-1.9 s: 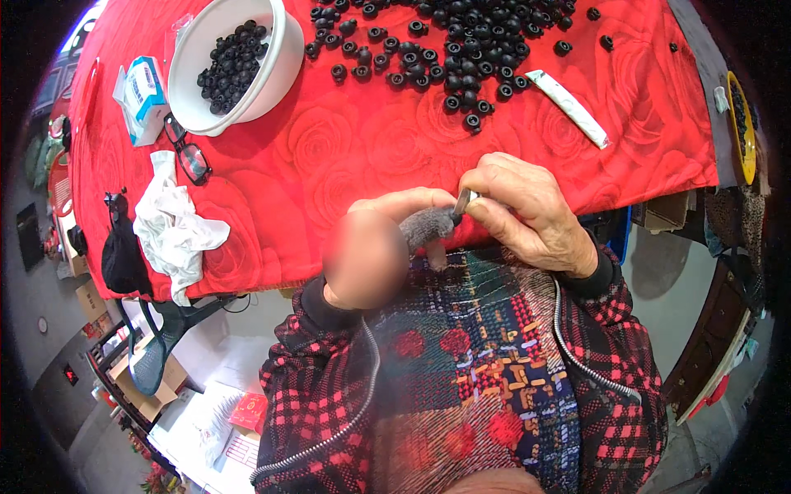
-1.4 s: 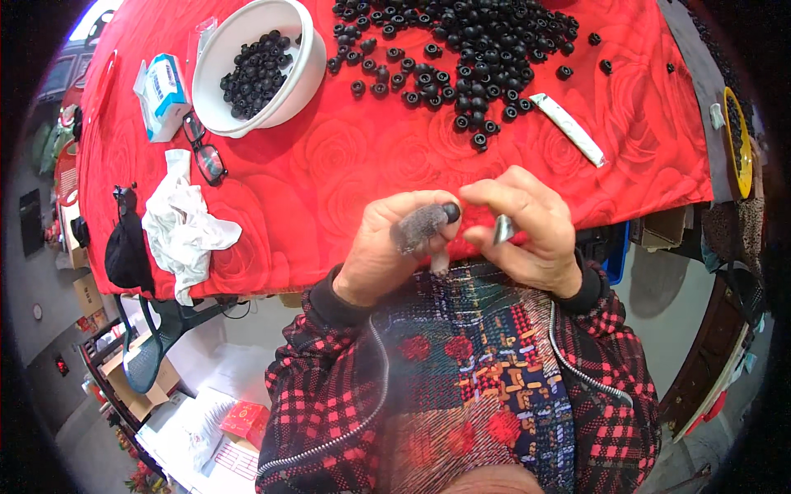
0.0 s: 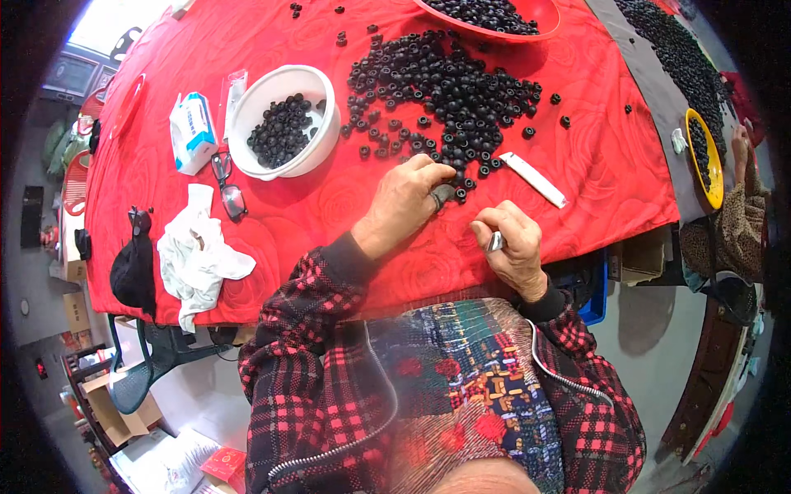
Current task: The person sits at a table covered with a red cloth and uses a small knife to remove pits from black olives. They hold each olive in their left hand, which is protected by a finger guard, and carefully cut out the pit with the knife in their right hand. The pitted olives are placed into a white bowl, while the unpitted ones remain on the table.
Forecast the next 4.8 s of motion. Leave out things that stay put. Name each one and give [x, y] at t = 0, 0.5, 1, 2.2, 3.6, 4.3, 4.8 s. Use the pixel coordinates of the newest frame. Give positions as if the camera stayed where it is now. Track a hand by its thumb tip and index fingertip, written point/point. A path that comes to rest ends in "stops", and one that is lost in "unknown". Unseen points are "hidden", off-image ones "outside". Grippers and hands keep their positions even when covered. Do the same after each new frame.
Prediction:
small metal knife: [496, 242] [497, 238] [471, 283] [490, 251] [500, 291] [484, 242] [459, 238]
black olive: hidden [445, 201] [443, 238] [450, 241] [454, 255] stops
left hand: [449, 190]/[451, 174] [434, 206]/[442, 196] [432, 245]/[448, 231] [434, 255]/[439, 234] [432, 250]/[456, 251] [409, 244]/[449, 252] [416, 240]/[453, 252]
right hand: [475, 225]/[483, 219] [469, 224]/[472, 211] [452, 249]/[453, 231] [448, 252]/[454, 232] [450, 275]/[462, 247] [473, 258]/[471, 233] [462, 242]/[458, 239]

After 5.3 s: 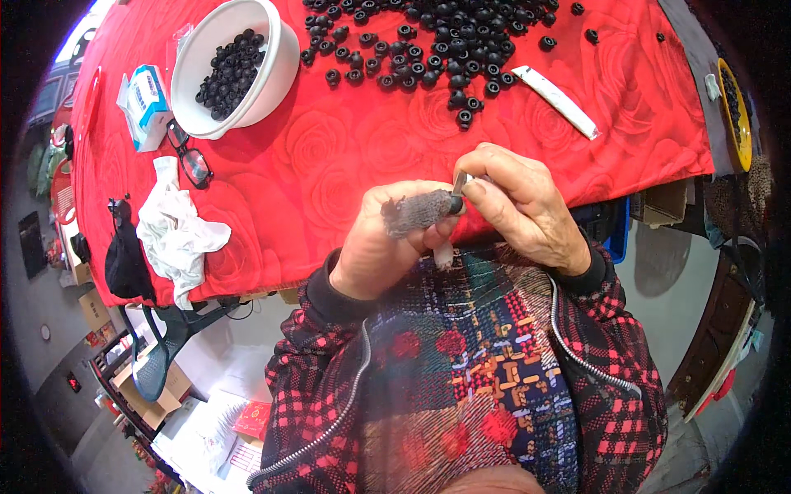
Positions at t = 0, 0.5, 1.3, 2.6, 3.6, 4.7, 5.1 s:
small metal knife: [463, 182] [462, 186] [463, 189] [498, 292] [457, 193] [479, 189] [485, 245]
black olive: [455, 204] [453, 208] [456, 210] [452, 218] [444, 215] [433, 189] [441, 232]
left hand: [397, 181]/[456, 193] [407, 184]/[455, 193] [417, 189]/[456, 197] [455, 230]/[463, 225] [426, 221]/[449, 206] [422, 204]/[421, 176] [433, 244]/[444, 224]
right hand: [470, 188]/[464, 182] [471, 191]/[464, 188] [471, 196]/[468, 188] [455, 253]/[455, 230] [465, 203]/[462, 193] [435, 209]/[439, 181] [443, 248]/[434, 215]

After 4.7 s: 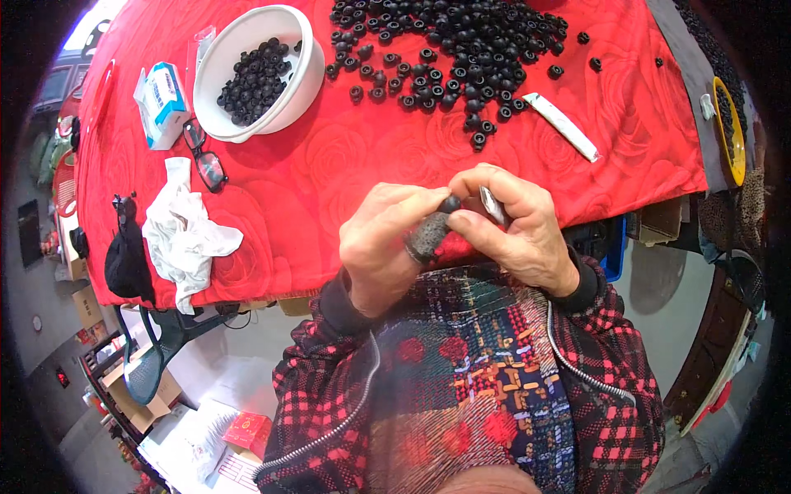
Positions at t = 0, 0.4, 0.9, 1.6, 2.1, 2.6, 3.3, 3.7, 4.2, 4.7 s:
small metal knife: [492, 205] [497, 256] [501, 287] [485, 222] [476, 205] [475, 204] [476, 194] [472, 199] [471, 198] [508, 220]
black olive: [450, 204] [456, 244] [457, 239] [452, 224] [456, 223] [458, 220] [457, 214] [458, 214] [460, 215] [443, 203]
left hand: [438, 218]/[439, 192] [445, 256]/[457, 238] [451, 235]/[471, 224] [441, 235]/[452, 215] [443, 229]/[454, 208] [446, 224]/[455, 207] [447, 219]/[456, 204] [444, 219]/[456, 205] [446, 219]/[459, 207] [430, 210]/[447, 194]
right hand: [452, 222]/[456, 197] [458, 259]/[452, 228] [467, 247]/[461, 223] [488, 231]/[480, 208] [482, 213]/[477, 198] [482, 214]/[481, 199] [481, 201]/[481, 192] [478, 206]/[478, 198] [477, 207]/[476, 197] [487, 243]/[484, 219]

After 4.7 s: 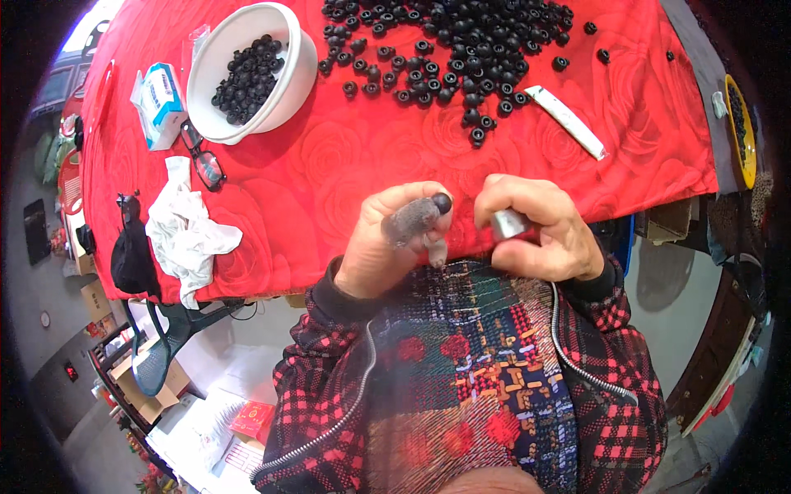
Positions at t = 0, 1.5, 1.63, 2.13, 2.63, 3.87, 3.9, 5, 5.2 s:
small metal knife: [508, 224] [531, 200] [530, 183] [509, 181] [505, 185] [517, 191] [522, 191] [522, 230] [521, 181]
black olive: hidden hidden hidden hidden [392, 154] [426, 147] [420, 145] [475, 181] [471, 180]
left hand: [427, 210]/[446, 193] [237, 83]/[210, 61] [361, 93]/[349, 70] [445, 125]/[444, 105] [393, 171]/[378, 144] [421, 158]/[426, 134] [420, 160]/[428, 137] [463, 186]/[485, 172] [461, 189]/[483, 173]
right hand: [484, 247]/[483, 221] [510, 167]/[516, 159] [517, 157]/[522, 150] [505, 160]/[506, 151] [498, 167]/[507, 158] [498, 173]/[503, 160] [498, 176]/[502, 161] [487, 205]/[498, 167] [511, 194]/[507, 165]

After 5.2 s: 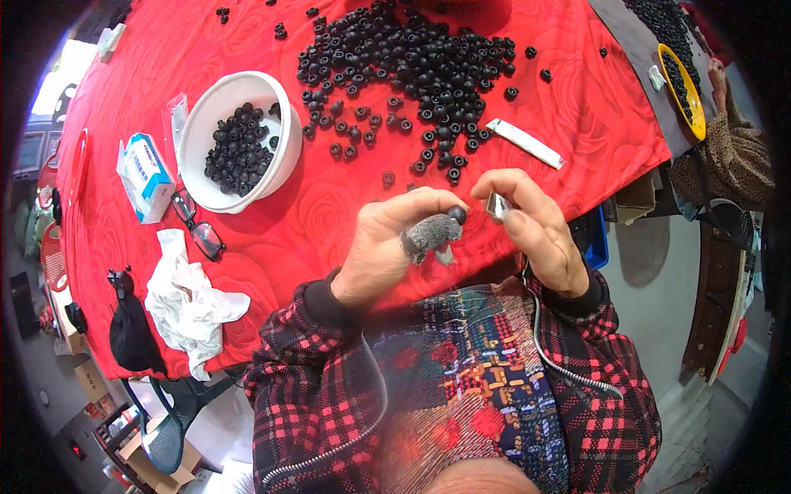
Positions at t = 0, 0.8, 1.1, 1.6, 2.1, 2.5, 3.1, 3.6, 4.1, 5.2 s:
small metal knife: [497, 206] [469, 198] [467, 199] [463, 199] [464, 202] [465, 241] [499, 248] [502, 262] [508, 240] [491, 249]
black olive: [456, 215] [456, 214] [456, 212] [456, 214] [459, 215] [436, 193] [458, 222] [385, 186] hidden hidden
black olive: [384, 206] [384, 206] [384, 206] [384, 206] [384, 206] [384, 206] [384, 206] [384, 206] [384, 206] [442, 237]
left hand: [450, 224]/[464, 207] [444, 222]/[459, 205] [444, 220]/[459, 202] [441, 218]/[458, 204] [441, 217]/[459, 207] [421, 200]/[440, 191] [443, 214]/[460, 209] [353, 197]/[370, 178] [353, 210]/[344, 188] [427, 233]/[442, 224]
right hand: [491, 219]/[483, 196] [477, 206]/[474, 197] [474, 204]/[471, 197] [471, 204]/[468, 194] [472, 206]/[470, 199] [472, 244]/[472, 236] [466, 232]/[464, 205] [468, 230]/[477, 222] [475, 217]/[481, 207] [448, 246]/[446, 224]

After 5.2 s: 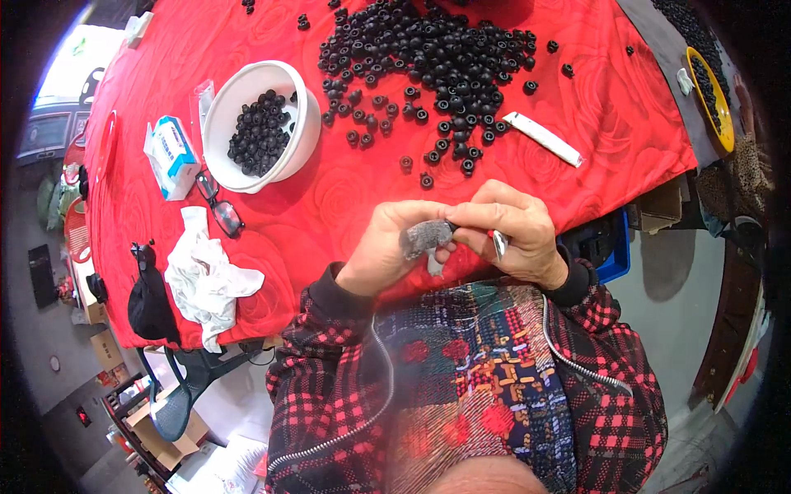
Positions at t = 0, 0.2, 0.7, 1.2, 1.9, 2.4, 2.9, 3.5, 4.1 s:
small metal knife: [499, 243] [497, 217] [470, 207] [464, 208] [461, 210] [460, 213] [473, 208] [479, 225] [464, 209]
black olive: [452, 227] [448, 220] [451, 222] [448, 220] [448, 225] [449, 226] [442, 212] [451, 221] [451, 222]
left hand: [437, 222]/[454, 214] [446, 229]/[452, 213] [450, 234]/[453, 212] [446, 231]/[452, 210] [440, 227]/[453, 215] [433, 218]/[448, 211] [426, 211]/[442, 202] [436, 222]/[454, 211] [435, 222]/[454, 212]
right hand: [458, 236]/[454, 214] [473, 227]/[471, 197] [478, 214]/[473, 203] [470, 218]/[467, 204] [466, 220]/[464, 208] [466, 226]/[464, 217] [471, 223]/[458, 192] [477, 233]/[468, 207] [472, 217]/[462, 197]

